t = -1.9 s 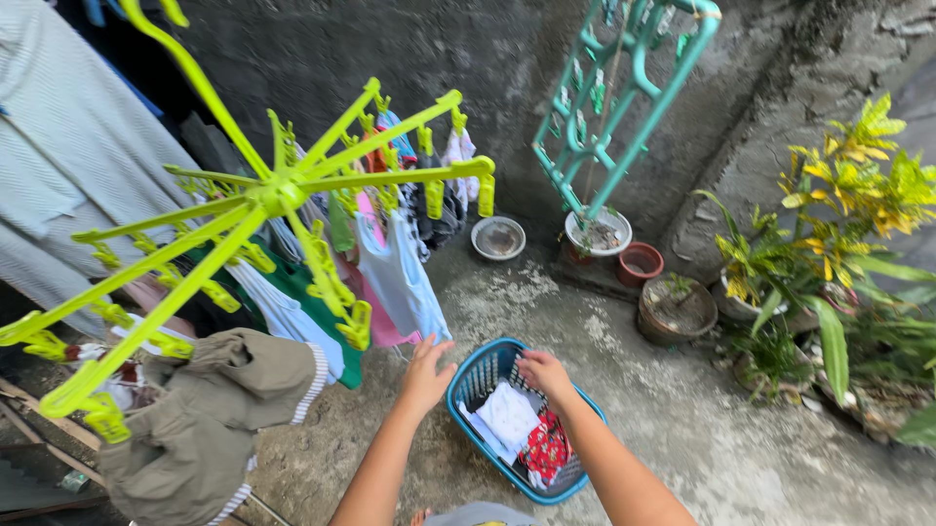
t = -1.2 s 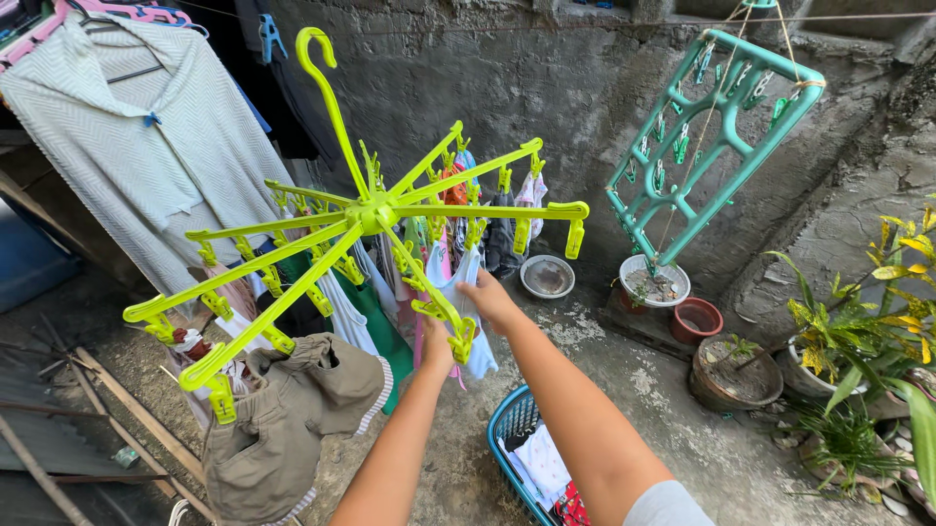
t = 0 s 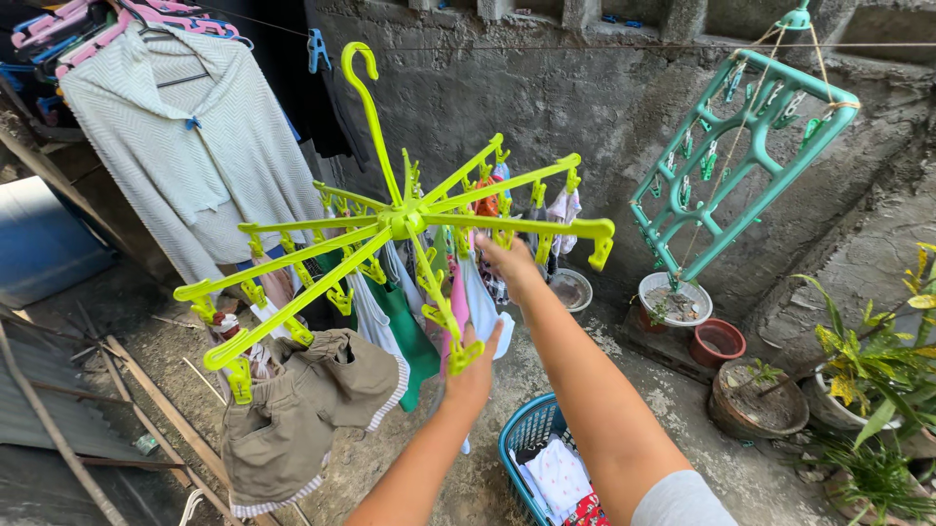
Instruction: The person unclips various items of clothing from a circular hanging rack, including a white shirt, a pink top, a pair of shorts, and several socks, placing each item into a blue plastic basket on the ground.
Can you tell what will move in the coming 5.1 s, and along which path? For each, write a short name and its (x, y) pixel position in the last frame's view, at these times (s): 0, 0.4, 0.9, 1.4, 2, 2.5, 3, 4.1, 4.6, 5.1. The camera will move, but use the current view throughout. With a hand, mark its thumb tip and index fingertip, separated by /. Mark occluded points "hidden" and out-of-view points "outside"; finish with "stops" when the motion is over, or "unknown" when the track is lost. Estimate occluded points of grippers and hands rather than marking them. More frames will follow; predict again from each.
light blue sleeveless shirt: (484, 311) (485, 311) (486, 331) (506, 388) (586, 391) (652, 447) (732, 481) (736, 476) (748, 476) (758, 486)
left hand: (478, 356)/(499, 319) (487, 363)/(503, 333) (498, 362)/(501, 343) (479, 346)/(467, 333) (553, 348)/(579, 348) (617, 417)/(607, 366) (603, 392)/(603, 384) (592, 377)/(593, 365) (619, 418)/(620, 382) (620, 403)/(631, 397)
right hand: (480, 239)/(483, 238) (454, 247)/(460, 241) (440, 248)/(444, 241) (505, 270)/(508, 256) (595, 440)/(587, 402) (670, 437)/(669, 431) (834, 456)/(832, 458) (851, 457)/(842, 452) (824, 477)/(820, 445) (825, 485)/(818, 473)

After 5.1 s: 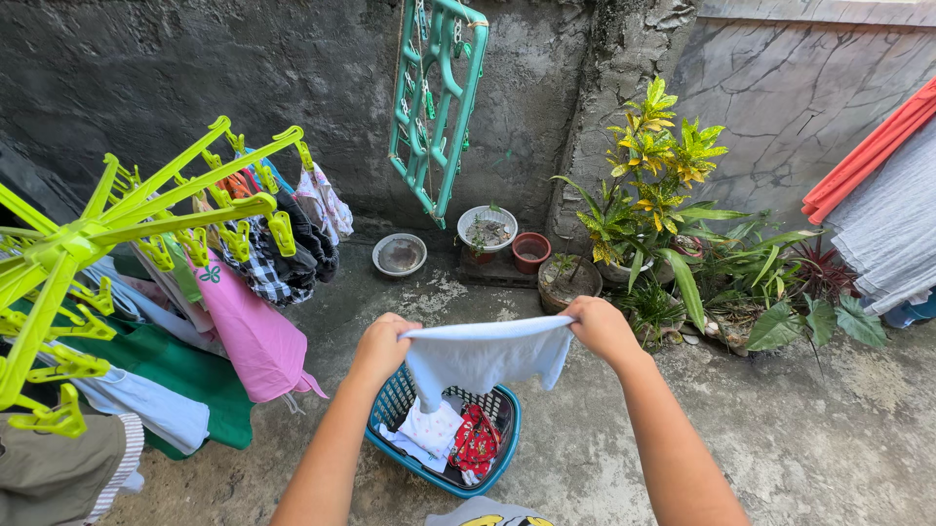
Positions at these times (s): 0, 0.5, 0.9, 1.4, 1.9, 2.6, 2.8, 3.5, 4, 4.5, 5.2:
light blue sleeveless shirt: (486, 354) (477, 328) (467, 335) (494, 370) (485, 410) (471, 397) (466, 445) stops
pale pink floral garment: (323, 203) (323, 203) (323, 203) (323, 203) (323, 203) (323, 203) (323, 203) (323, 203) (323, 203) (323, 203) (301, 442)
left hand: (411, 336)/(420, 327) (397, 314)/(396, 306) (401, 332)/(392, 314) (479, 350)/(465, 313) (450, 381)/(447, 360) (397, 417)/(398, 406) (383, 405)/(385, 395) (191, 295)/(203, 274) (29, 394)/(75, 350) outside (291, 411)/(289, 410)
right hand: (566, 329)/(562, 323) (565, 306)/(557, 296) (546, 326)/(541, 322) (479, 336)/(486, 311) (494, 384)/(475, 370) (458, 423)/(447, 400) (441, 391)/(431, 376) (378, 265)/(366, 254) (341, 267)/(361, 225) (292, 350)/(302, 336) (201, 406)/(231, 383)

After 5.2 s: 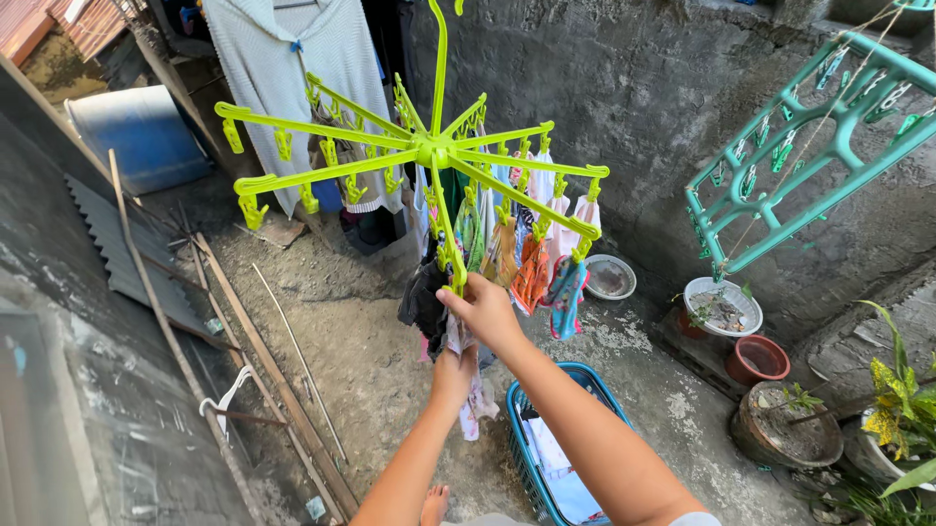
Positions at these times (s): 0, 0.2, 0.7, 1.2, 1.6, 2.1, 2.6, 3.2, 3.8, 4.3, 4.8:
pale pink floral garment: (468, 373) (473, 380) (487, 372) (524, 335) (533, 339) (561, 358) (603, 405) (562, 422) stops
dark grey denim shorts: (426, 302) (426, 302) (426, 302) (426, 302) (426, 302) (426, 302) (426, 302) (426, 302) (567, 315) (563, 328) (555, 324)
left hand: (474, 344)/(470, 341) (479, 354)/(476, 348) (488, 341)/(489, 332) (516, 333)/(523, 305) (529, 308)/(540, 301) (527, 315)/(539, 321) (533, 351)/(534, 336) (509, 335)/(508, 322) (540, 304)/(501, 267) (515, 285)/(511, 284) (513, 285)/(503, 281)
right hand: (440, 298)/(462, 295) (445, 292)/(463, 291) (478, 278)/(485, 262) (533, 279)/(535, 261) (555, 350)/(564, 320) (627, 348)/(609, 359) (610, 402)/(621, 400) (552, 264)/(582, 230) (545, 289)/(547, 278) (546, 310)/(553, 296) (552, 313)/(560, 312)

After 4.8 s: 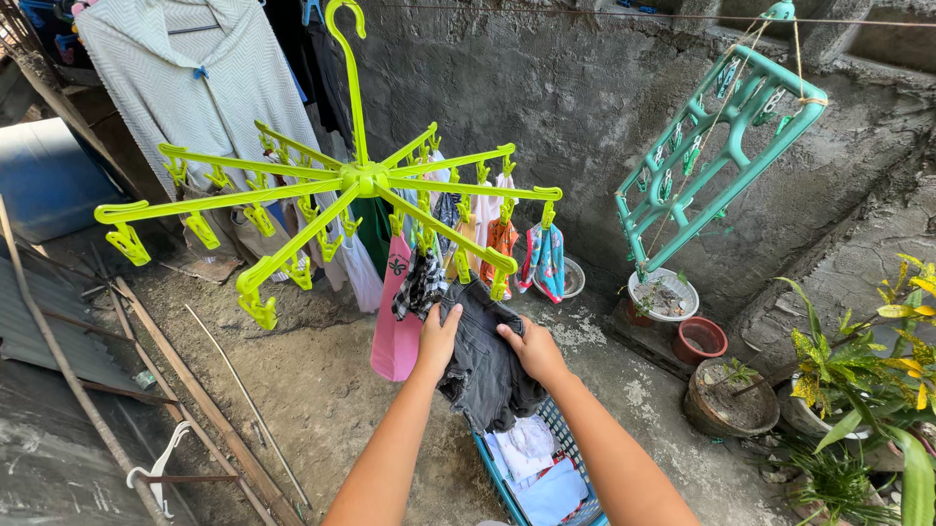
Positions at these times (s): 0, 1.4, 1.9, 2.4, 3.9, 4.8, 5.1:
dark grey denim shorts: (487, 362) (379, 391) (331, 414) (285, 403) (394, 363) (368, 371) (379, 362)
left hand: (457, 306)/(447, 302) (396, 328)/(383, 319) (335, 340)/(329, 336) (252, 340)/(244, 329) (366, 318)/(347, 291) (363, 267)/(356, 270) (367, 263)/(359, 266)
right hand: (499, 330)/(507, 326) (478, 227)/(464, 227) (364, 236)/(348, 230) (357, 260)/(343, 248) (373, 282)/(372, 255) (394, 237)/(390, 224) (378, 221)/(364, 221)

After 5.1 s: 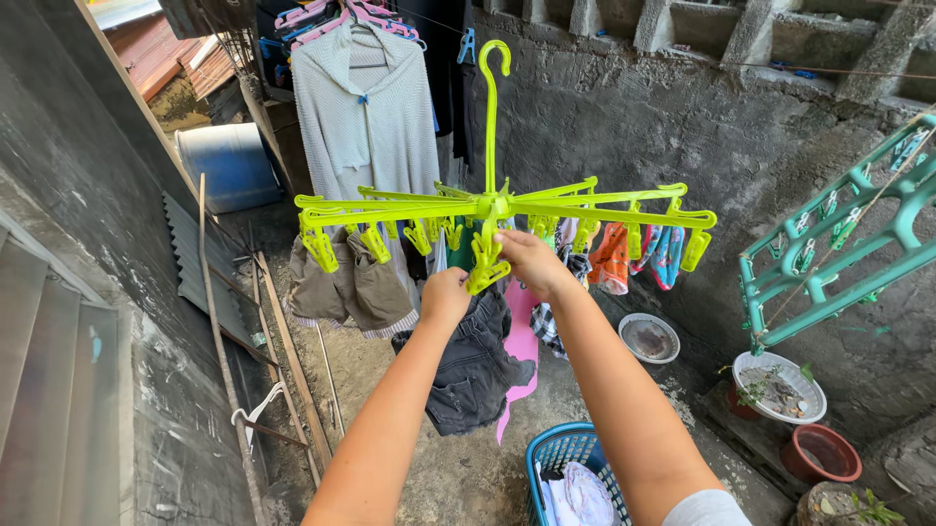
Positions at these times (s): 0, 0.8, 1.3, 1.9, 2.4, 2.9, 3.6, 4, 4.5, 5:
dark grey denim shorts: (468, 365) (480, 359) (475, 349) (455, 341) (477, 325) (460, 360) (448, 383) (463, 328) stops
black and white checkered shorts: (551, 319) (551, 319) (551, 319) (551, 319) (551, 319) (551, 319) (551, 319) (551, 319) (557, 298) (570, 337)
left hand: (473, 277)/(465, 278) (472, 282)/(467, 277) (456, 268)/(463, 270) (457, 311)/(448, 289) (455, 384)/(460, 344) (446, 370)/(439, 356) (460, 360)/(438, 325) (449, 359)/(422, 323) (521, 403)/(524, 386) (536, 347)/(517, 327)
right hand: (496, 240)/(483, 238) (479, 244)/(479, 238) (476, 243)/(478, 236) (480, 265)/(484, 252) (441, 284)/(420, 270) (463, 309)/(460, 299) (458, 321)/(459, 312) (548, 314)/(547, 303) (544, 310)/(558, 297) (559, 370)/(558, 352)

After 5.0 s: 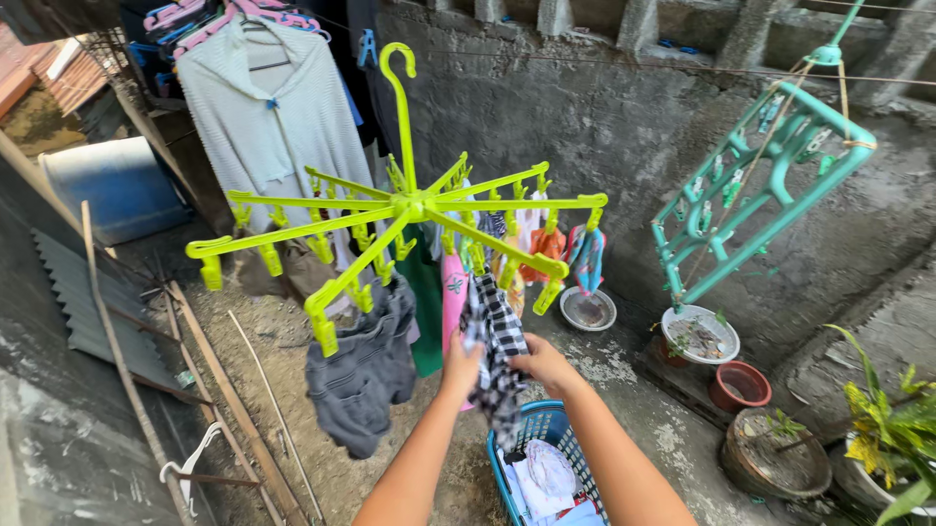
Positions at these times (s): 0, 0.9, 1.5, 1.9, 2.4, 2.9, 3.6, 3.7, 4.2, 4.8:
black and white checkered shorts: (496, 348) (495, 352) (472, 376) (481, 375) (476, 384) (478, 393) (468, 397) (472, 391) (489, 289) (489, 289)
left hand: (484, 342)/(462, 325) (475, 344)/(436, 327) (470, 370)/(460, 350) (491, 390)/(480, 366) (489, 338)/(485, 332) (478, 334)/(482, 331) (472, 330)/(467, 324) (475, 333)/(471, 327) (462, 285)/(433, 257) (470, 278)/(470, 272)
right hand: (508, 361)/(505, 344) (517, 381)/(513, 357) (561, 314)/(565, 302) (533, 293)/(533, 273) (510, 310)/(501, 294) (503, 307)/(489, 292) (498, 314)/(490, 301) (504, 322)/(492, 299) (535, 305)/(553, 272) (468, 275)/(475, 261)

